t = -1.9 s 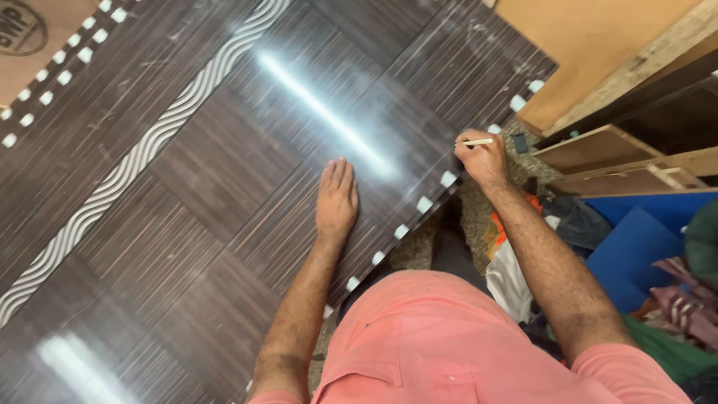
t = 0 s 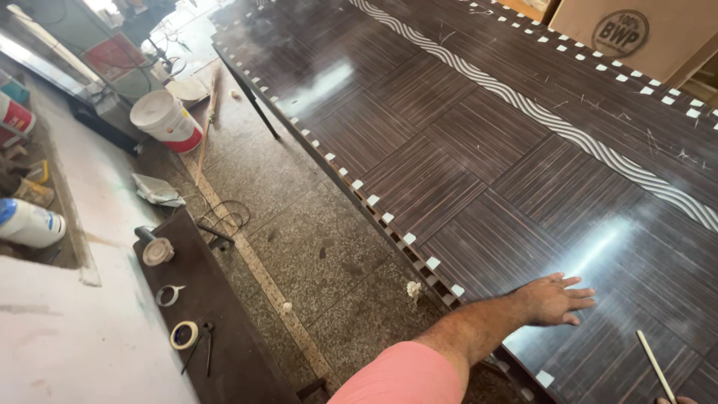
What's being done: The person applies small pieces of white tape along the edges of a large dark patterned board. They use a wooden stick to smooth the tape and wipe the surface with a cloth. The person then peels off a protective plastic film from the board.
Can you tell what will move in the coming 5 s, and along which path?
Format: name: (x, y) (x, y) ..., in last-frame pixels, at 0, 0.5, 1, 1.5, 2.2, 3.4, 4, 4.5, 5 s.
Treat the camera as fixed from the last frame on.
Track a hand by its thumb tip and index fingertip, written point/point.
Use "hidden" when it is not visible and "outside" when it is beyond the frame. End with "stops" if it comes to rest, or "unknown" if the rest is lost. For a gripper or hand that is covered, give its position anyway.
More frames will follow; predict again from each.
large dark patterned board: (482, 157) (533, 227) (550, 244) (556, 246) (556, 240) (554, 245) (546, 245) (541, 250) (540, 252)
left hand: (578, 323)/(593, 301) (583, 357)/(595, 329) (594, 376)/(605, 344) stops

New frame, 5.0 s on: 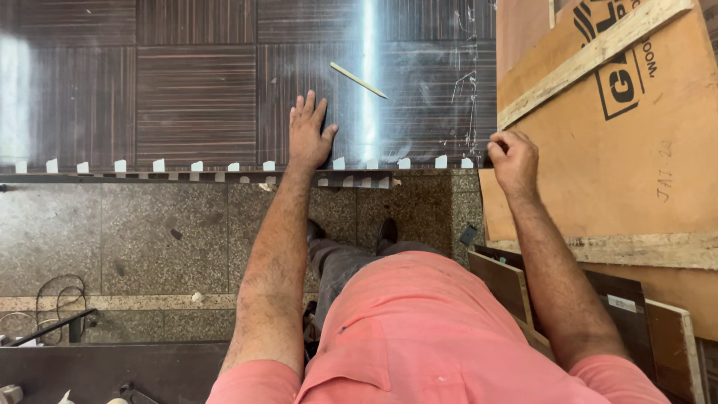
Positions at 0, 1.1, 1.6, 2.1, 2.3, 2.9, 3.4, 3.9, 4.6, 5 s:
large dark patterned board: (230, 73) (202, 99) (195, 45) (196, 51) (162, 29) (191, 45) (236, 39) (219, 22) stops
left hand: (336, 128)/(323, 101) (335, 126)/(323, 98) (183, 113)/(161, 97) (57, 142)/(65, 150) (65, 142)/(72, 150) (72, 126)/(48, 127) (319, 135)/(310, 101) (362, 178)/(362, 164) (331, 241)/(327, 237) (340, 225)/(340, 209)
right hand: (484, 148)/(485, 145) (486, 139)/(480, 149) (450, 145)/(452, 153) (423, 151)/(432, 156) (409, 140)/(421, 144) (477, 118)/(496, 114) (475, 157)/(484, 148) (480, 149)/(484, 151) (475, 147)/(482, 149) (477, 147)/(481, 146)

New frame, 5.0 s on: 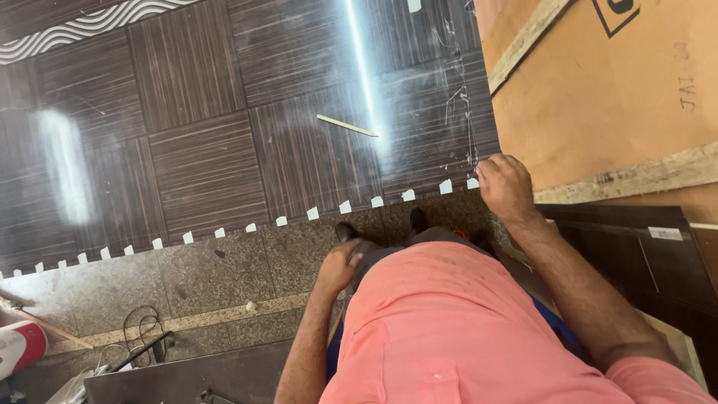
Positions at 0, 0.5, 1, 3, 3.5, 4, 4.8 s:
left hand: (360, 257)/(356, 240) (392, 240)/(391, 222) (421, 199)/(420, 181) (478, 174)/(480, 161) (487, 180)/(485, 162) (460, 170)/(462, 153) (461, 179)/(461, 159)

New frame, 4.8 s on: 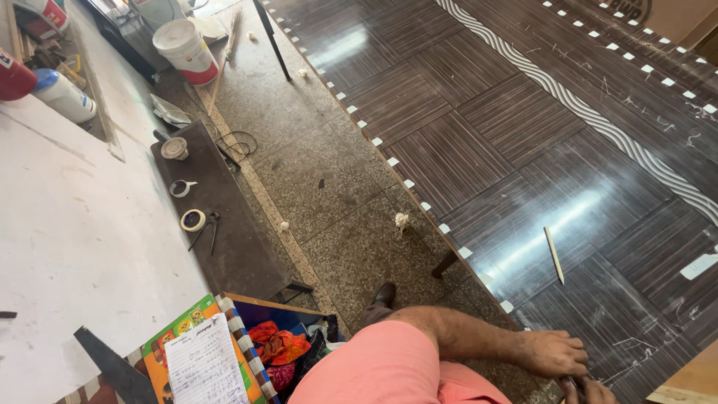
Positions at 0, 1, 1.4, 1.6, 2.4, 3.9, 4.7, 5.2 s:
clear protective plastic film: hidden hidden (566, 360) (565, 357) (550, 336) (580, 374) stops
small dark scraper: hidden hidden hidden (568, 365) (553, 344) hidden (528, 323) (536, 322)
left hand: (565, 381)/(584, 374) (552, 357)/(576, 357) (552, 352)/(564, 348) (550, 352)/(556, 349) (538, 328)/(548, 324) (498, 256)/(510, 253) (499, 264)/(512, 259) (524, 309)/(536, 309)
right hand: (565, 363)/(579, 365) (559, 375)/(567, 368) (565, 367)/(571, 368) (561, 362)/(573, 358) (545, 345)/(556, 343) (543, 325)/(552, 328) (535, 317)/(536, 321) (532, 322)/(535, 326)

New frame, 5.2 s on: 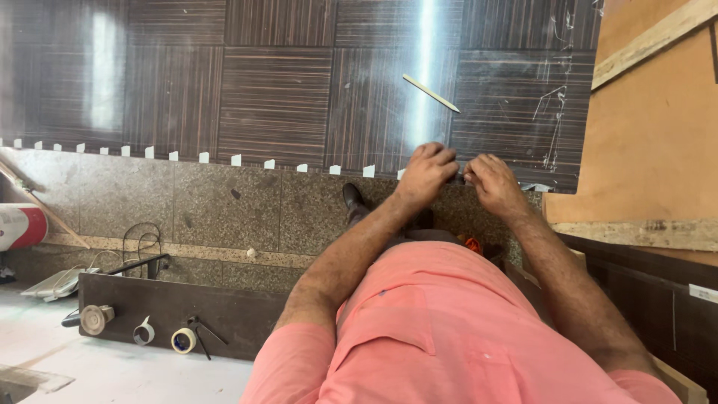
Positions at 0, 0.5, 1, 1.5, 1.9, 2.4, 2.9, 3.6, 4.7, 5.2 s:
clear protective plastic film: (530, 186) (529, 187) (529, 188) (523, 189) (513, 185) (505, 186) (429, 181) (490, 187) (423, 173) (417, 179)
small dark scraper: (467, 172) (462, 169) (430, 162) (414, 162) (402, 162) (400, 162) (397, 162) hidden hidden hidden
left hand: (449, 174)/(457, 165) (448, 193)/(451, 183) (436, 201)/(443, 190) (419, 183)/(423, 173) (422, 194)/(423, 185) (381, 173)/(389, 158) (387, 188)/(387, 184) (344, 173)/(353, 159) (286, 141)/(291, 126) (283, 154)/(286, 137)
right hand: (464, 176)/(469, 175) (457, 159)/(457, 156) (435, 170)/(441, 172) (440, 181)/(443, 175) (402, 171)/(415, 167) (404, 176)/(411, 173) (388, 156)/(401, 152) (377, 175)/(381, 176) (339, 162)/(344, 160) (329, 164)/(335, 159)

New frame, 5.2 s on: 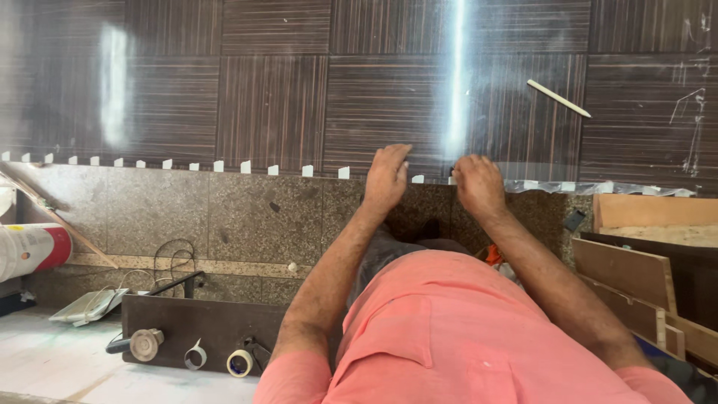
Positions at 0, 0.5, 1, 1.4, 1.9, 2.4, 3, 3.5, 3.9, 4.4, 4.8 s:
clear protective plastic film: (578, 187) (567, 188) (566, 187) (568, 188) (560, 190) (544, 184) (531, 190) (484, 185) (468, 183) (465, 187) (449, 187)
small dark scraper: hidden hidden (420, 163) (420, 169) (414, 170) hidden hidden hidden (349, 165) hidden hidden
left hand: (408, 165)/(412, 147) (445, 188)/(447, 183) (446, 203)/(444, 193) (399, 180)/(409, 163) (408, 197)/(408, 190) (362, 187)/(370, 171) (369, 195)/(370, 188) (328, 178)/(338, 162) (338, 185)/(340, 181) (317, 194)/(323, 184) (300, 175)/(308, 164)
right hand: (455, 173)/(462, 169) (458, 188)/(461, 183) (422, 173)/(438, 174) (425, 182)/(431, 184) (406, 173)/(420, 172) (395, 179)/(398, 181) (363, 170)/(378, 168) (360, 182)/(364, 180) (343, 156)/(357, 157) (333, 172)/(338, 172) (329, 179)/(335, 180)

